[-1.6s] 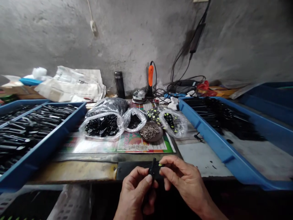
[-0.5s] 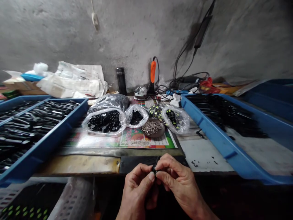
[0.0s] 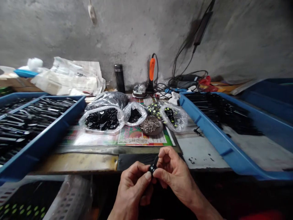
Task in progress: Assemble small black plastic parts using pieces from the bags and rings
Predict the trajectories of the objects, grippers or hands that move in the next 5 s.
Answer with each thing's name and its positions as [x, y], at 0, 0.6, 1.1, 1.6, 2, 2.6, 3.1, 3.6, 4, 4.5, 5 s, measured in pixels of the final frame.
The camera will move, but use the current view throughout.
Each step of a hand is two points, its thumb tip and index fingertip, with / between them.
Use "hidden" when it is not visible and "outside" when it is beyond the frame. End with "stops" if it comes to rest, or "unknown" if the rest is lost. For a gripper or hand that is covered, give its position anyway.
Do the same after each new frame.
black plastic compass body with joined legs: [152, 169] [151, 167] [150, 167] [147, 165] [145, 163] [142, 162] stops
small black cap piece with green dot: [155, 163] [153, 165] [152, 164] [149, 161] [147, 158] [143, 156] [142, 157] stops
left hand: [154, 171]/[151, 174] [150, 168]/[148, 171] [151, 169]/[149, 172] [147, 167]/[146, 169] [145, 166]/[145, 168] [141, 164]/[143, 166] [139, 164]/[141, 166] [139, 166]/[142, 167] [138, 165]/[141, 167] stops
right hand: [152, 170]/[159, 159] [156, 172]/[155, 166] [153, 170]/[155, 168] [150, 168]/[152, 166] [149, 166]/[149, 162] [145, 163]/[148, 153] [141, 160]/[144, 142] [144, 155]/[146, 141] [140, 163]/[144, 145] [140, 163]/[142, 163] [142, 163]/[144, 167]

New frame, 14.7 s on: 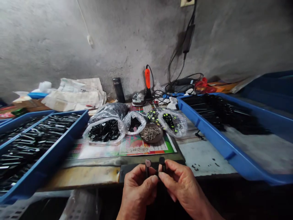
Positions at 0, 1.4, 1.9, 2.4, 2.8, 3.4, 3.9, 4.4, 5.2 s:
black tapered plastic leg with round end: [163, 167] [150, 184] [151, 184] [151, 185] [151, 187] [151, 189] [151, 187] [154, 183] [154, 183]
black plastic piece with shiny round head: [147, 167] [138, 171] [139, 172] [138, 171] [139, 169] [139, 174] [141, 168] [148, 180] [151, 180]
left hand: [158, 176]/[155, 176] [148, 176]/[148, 177] [148, 176]/[148, 178] [148, 176]/[148, 179] [148, 175]/[148, 176] [152, 179]/[147, 181] [148, 175]/[145, 171] [150, 183]/[150, 191] [153, 185]/[153, 191]
right hand: [157, 172]/[159, 178] [149, 189]/[150, 198] [149, 191]/[153, 200] [149, 192]/[155, 202] [148, 194]/[153, 199] [147, 195]/[148, 199] [148, 194]/[148, 196] [150, 190]/[147, 177] [151, 193]/[148, 179]

